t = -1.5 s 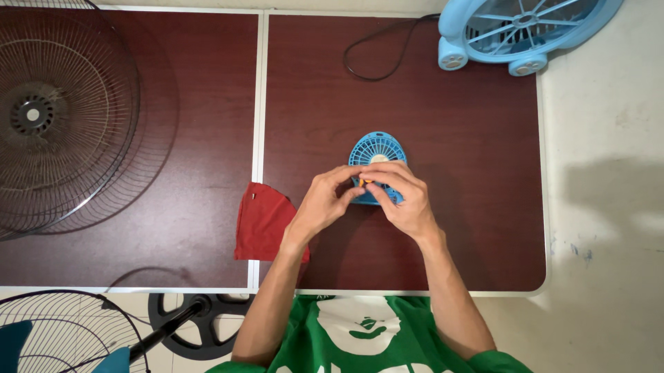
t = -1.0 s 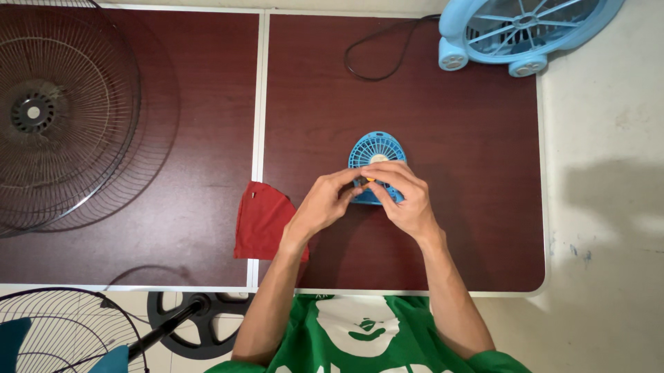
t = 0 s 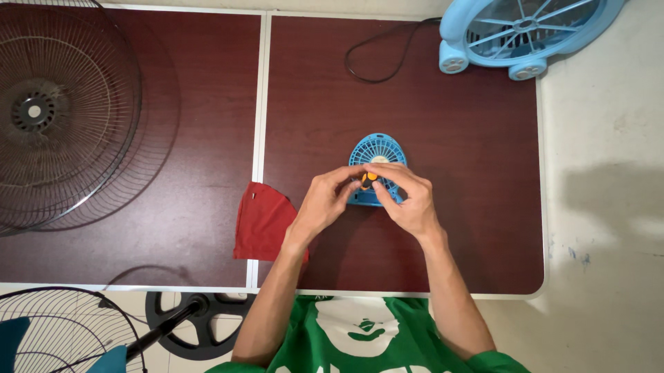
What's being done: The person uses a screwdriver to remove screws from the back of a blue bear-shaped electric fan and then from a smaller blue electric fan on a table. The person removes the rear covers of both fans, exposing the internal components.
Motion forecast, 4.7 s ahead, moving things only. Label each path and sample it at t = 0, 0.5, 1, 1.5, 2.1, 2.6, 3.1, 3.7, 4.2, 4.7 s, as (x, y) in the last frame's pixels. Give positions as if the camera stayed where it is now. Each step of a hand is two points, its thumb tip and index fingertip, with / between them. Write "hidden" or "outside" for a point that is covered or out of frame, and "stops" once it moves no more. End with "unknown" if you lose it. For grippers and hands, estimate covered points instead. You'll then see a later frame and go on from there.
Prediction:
right hand: (375, 183)/(371, 167) (373, 187)/(367, 173) (369, 190)/(368, 180) (368, 187)/(367, 176) (373, 186)/(371, 169) (373, 188)/(369, 176) (364, 190)/(367, 178) (374, 185)/(369, 176) (371, 190)/(368, 180) (368, 192)/(369, 173)

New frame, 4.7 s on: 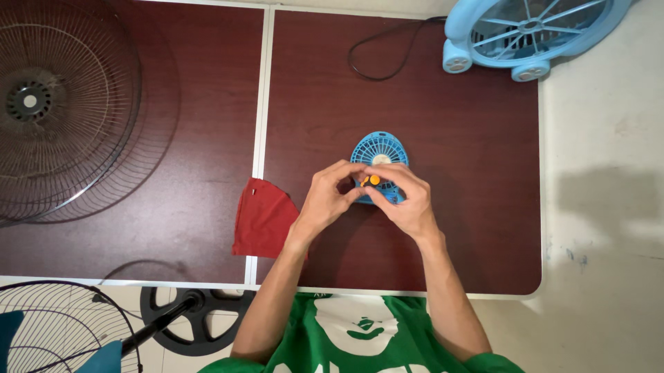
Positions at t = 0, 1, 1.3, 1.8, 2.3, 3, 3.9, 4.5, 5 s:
orange and black screwdriver: (370, 180) (373, 179) (372, 179) (403, 178) (402, 179) (389, 178) (345, 179) (349, 178) (371, 173)
left hand: (366, 189)/(368, 165) (361, 193)/(356, 185) (363, 193)/(357, 187) (365, 189)/(359, 188) (361, 187)/(359, 187) (338, 183)/(343, 187) (257, 195)/(251, 192) (258, 197)/(250, 191) (271, 195)/(265, 189)
right hand: (369, 188)/(371, 168) (376, 187)/(382, 163) (375, 186)/(382, 164) (407, 185)/(424, 160) (405, 185)/(422, 161) (393, 182)/(411, 158) (349, 185)/(358, 157) (353, 182)/(363, 157) (375, 177)/(390, 152)

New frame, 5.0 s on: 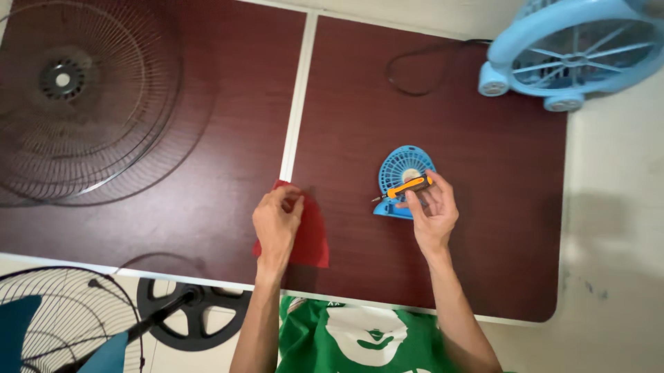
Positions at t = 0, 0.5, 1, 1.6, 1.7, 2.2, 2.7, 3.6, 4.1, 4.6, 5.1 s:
small blue electric fan: (405, 182) (406, 183) (416, 184) (389, 184) (383, 178) (380, 173) (381, 168) stops
orange and black screwdriver: (406, 188) (447, 186) (485, 191) (479, 197) (469, 198) (433, 197) (420, 197) (415, 198) (414, 197) (411, 199) (411, 201)
left hand: (300, 199)/(295, 192) (410, 219)/(392, 184) (431, 214)/(412, 161) (364, 191)/(402, 162) (360, 184)/(396, 161) (395, 206)/(395, 180) (384, 203)/(393, 180) (383, 201)/(394, 197) (382, 202)/(394, 197) (385, 203)/(395, 198) (387, 203)/(395, 183)
right hand: (409, 193)/(427, 169) (451, 191)/(475, 172) (492, 196)/(520, 185) (485, 200)/(511, 187) (473, 203)/(499, 187) (432, 203)/(450, 184) (419, 205)/(435, 185) (416, 203)/(430, 185) (415, 203)/(426, 185) (413, 205)/(423, 188) (413, 204)/(422, 192)

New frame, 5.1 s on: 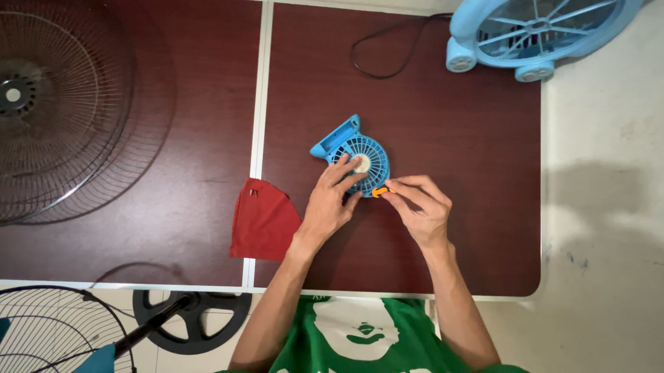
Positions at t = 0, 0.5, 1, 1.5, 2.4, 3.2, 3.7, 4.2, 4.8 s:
left hand: (361, 194)/(367, 173) (359, 193)/(366, 170) (359, 191)/(365, 169) (372, 194)/(379, 169) stops
right hand: (384, 193)/(390, 180) (379, 197)/(382, 184) stops

